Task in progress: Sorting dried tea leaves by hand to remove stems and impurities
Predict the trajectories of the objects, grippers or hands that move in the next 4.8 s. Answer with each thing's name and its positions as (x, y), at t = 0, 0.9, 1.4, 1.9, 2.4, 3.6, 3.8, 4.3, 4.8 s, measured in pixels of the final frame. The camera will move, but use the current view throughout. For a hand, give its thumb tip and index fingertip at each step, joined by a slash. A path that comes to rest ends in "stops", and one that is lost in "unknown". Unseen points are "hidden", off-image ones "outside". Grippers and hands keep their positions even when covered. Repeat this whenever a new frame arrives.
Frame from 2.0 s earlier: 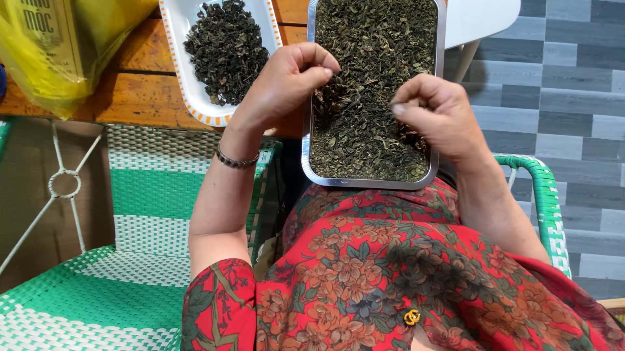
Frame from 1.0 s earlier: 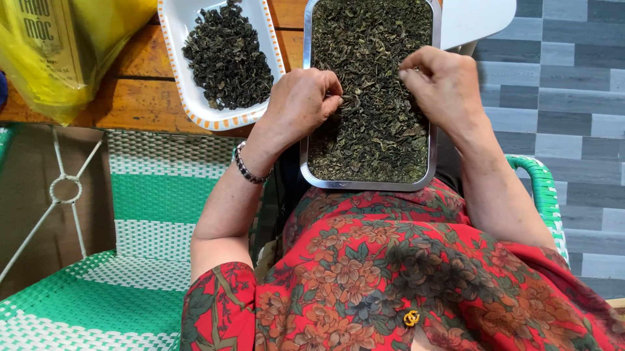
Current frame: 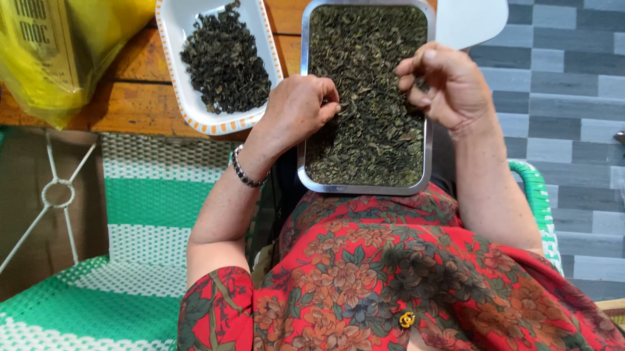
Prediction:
left hand: (336, 105)/(334, 103) (322, 71)/(346, 68) (219, 59)/(245, 48) (197, 49)/(211, 33) (329, 76)/(333, 64) (347, 103)/(341, 94) stops
right hand: (422, 59)/(418, 63) (402, 69)/(388, 71) (319, 19)/(308, 40) (219, 5)/(201, 20) (393, 69)/(393, 54) (403, 75)/(404, 70) (408, 72)/(402, 71) (393, 99)/(389, 87) (387, 101)/(389, 91)

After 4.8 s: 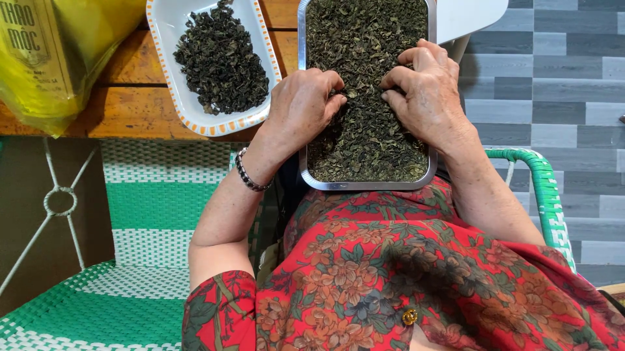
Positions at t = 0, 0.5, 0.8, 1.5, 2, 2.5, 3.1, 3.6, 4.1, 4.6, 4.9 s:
left hand: (344, 98)/(337, 89) (371, 103)/(371, 83) (373, 94)/(384, 78) (346, 59)/(339, 66) (339, 84)/(335, 66) (347, 78)/(350, 69) (344, 81)/(350, 72) (343, 81)/(350, 75) (336, 86)/(337, 84) stops
right hand: (384, 94)/(385, 84) (391, 92)/(388, 82) (383, 95)/(376, 83) (379, 91)/(389, 90) (389, 79)/(396, 84) (397, 69)/(405, 82) (379, 95)/(385, 81) (385, 76)/(385, 76) (393, 75)/(389, 75) (397, 70)/(394, 75) (396, 82)/(398, 69)

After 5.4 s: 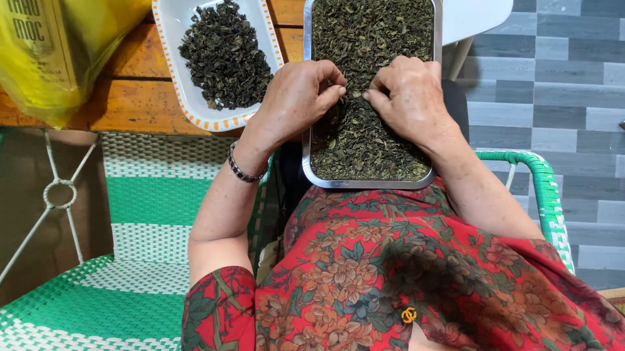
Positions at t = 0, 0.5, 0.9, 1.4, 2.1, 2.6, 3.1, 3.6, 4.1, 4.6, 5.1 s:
left hand: (341, 90)/(341, 85) (362, 106)/(356, 103) (358, 107)/(354, 105) (359, 97)/(349, 93) (356, 68)/(351, 66) (361, 94)/(363, 92) (372, 112)/(365, 113) (366, 86)/(361, 91) (367, 71)/(371, 77) (381, 85)/(388, 97) (376, 74)/(374, 86)
right hand: (366, 94)/(380, 94) (388, 80)/(392, 86) (390, 80)/(387, 77) (394, 84)/(405, 81) (395, 77)/(399, 84) (421, 68)/(410, 60) (442, 51)/(432, 52) (408, 64)/(405, 73) (414, 46)/(404, 54) (390, 56)/(368, 66) (367, 101)/(375, 91)

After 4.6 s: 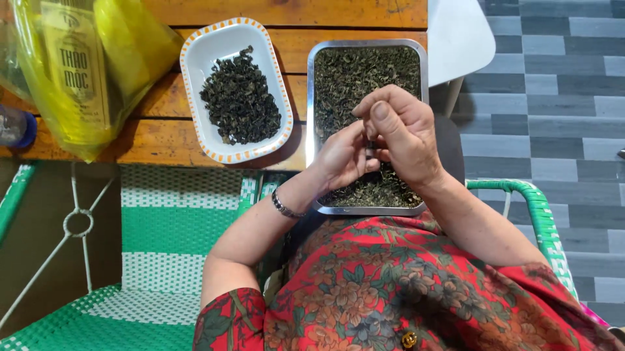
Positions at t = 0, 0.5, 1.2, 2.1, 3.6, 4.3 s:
left hand: (375, 123)/(381, 133) (368, 115)/(367, 125) (345, 130)/(345, 126) (348, 125)/(346, 120) (353, 133)/(354, 126) (356, 129)/(355, 133)
right hand: (376, 101)/(360, 109) (363, 137)/(370, 128) (380, 121)/(377, 116) (412, 110)/(408, 102) (395, 118)/(399, 110) (374, 130)/(376, 130)

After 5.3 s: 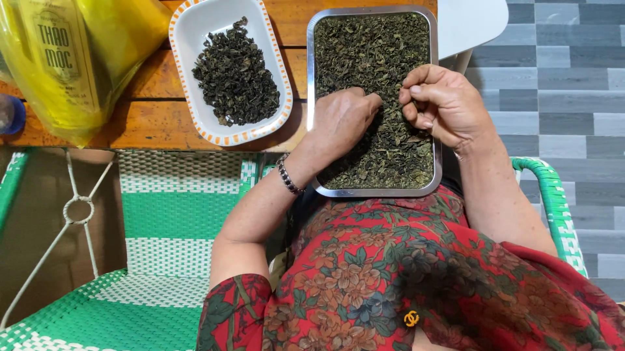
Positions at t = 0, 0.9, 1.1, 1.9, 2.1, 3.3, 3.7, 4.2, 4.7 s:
left hand: (374, 106)/(365, 112) (330, 86)/(339, 76) (347, 96)/(357, 93) (375, 140)/(366, 137) (377, 128)/(371, 126) (220, 58)/(222, 37) (214, 66)/(236, 37) (285, 106)/(299, 90) (373, 191)/(385, 189)
right hand: (409, 94)/(408, 85) (385, 113)/(388, 108) (388, 113)/(388, 112) (413, 94)/(418, 93) (419, 93)/(422, 89) (269, 28)/(246, 41) (393, 64)/(376, 66) (500, 112)/(502, 106) (517, 161)/(536, 164)

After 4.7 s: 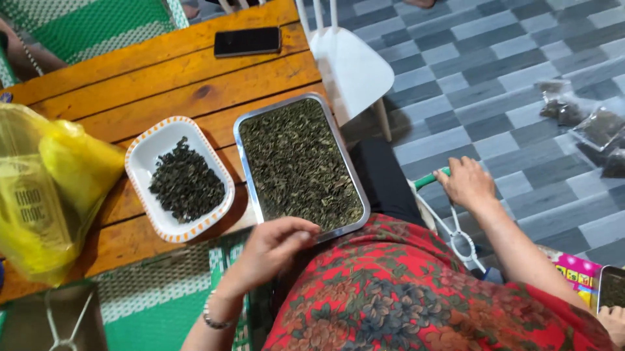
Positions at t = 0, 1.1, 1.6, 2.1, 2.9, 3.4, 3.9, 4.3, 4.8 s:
left hand: (308, 236)/(318, 231) (299, 230)/(308, 225) (294, 234)/(302, 227) (277, 207)/(282, 198) (299, 188)/(294, 184) (305, 195)/(298, 185) (299, 193)/(295, 190) (298, 189)/(296, 188) (295, 185)/(294, 182)
right hand: (435, 173)/(452, 170) (467, 254)/(460, 254) (611, 265)/(599, 294) (599, 252)/(586, 276) (529, 219)/(502, 237) (480, 222)/(492, 194) (376, 40)/(399, 36) (326, 176)/(321, 161) (313, 183)/(308, 169)

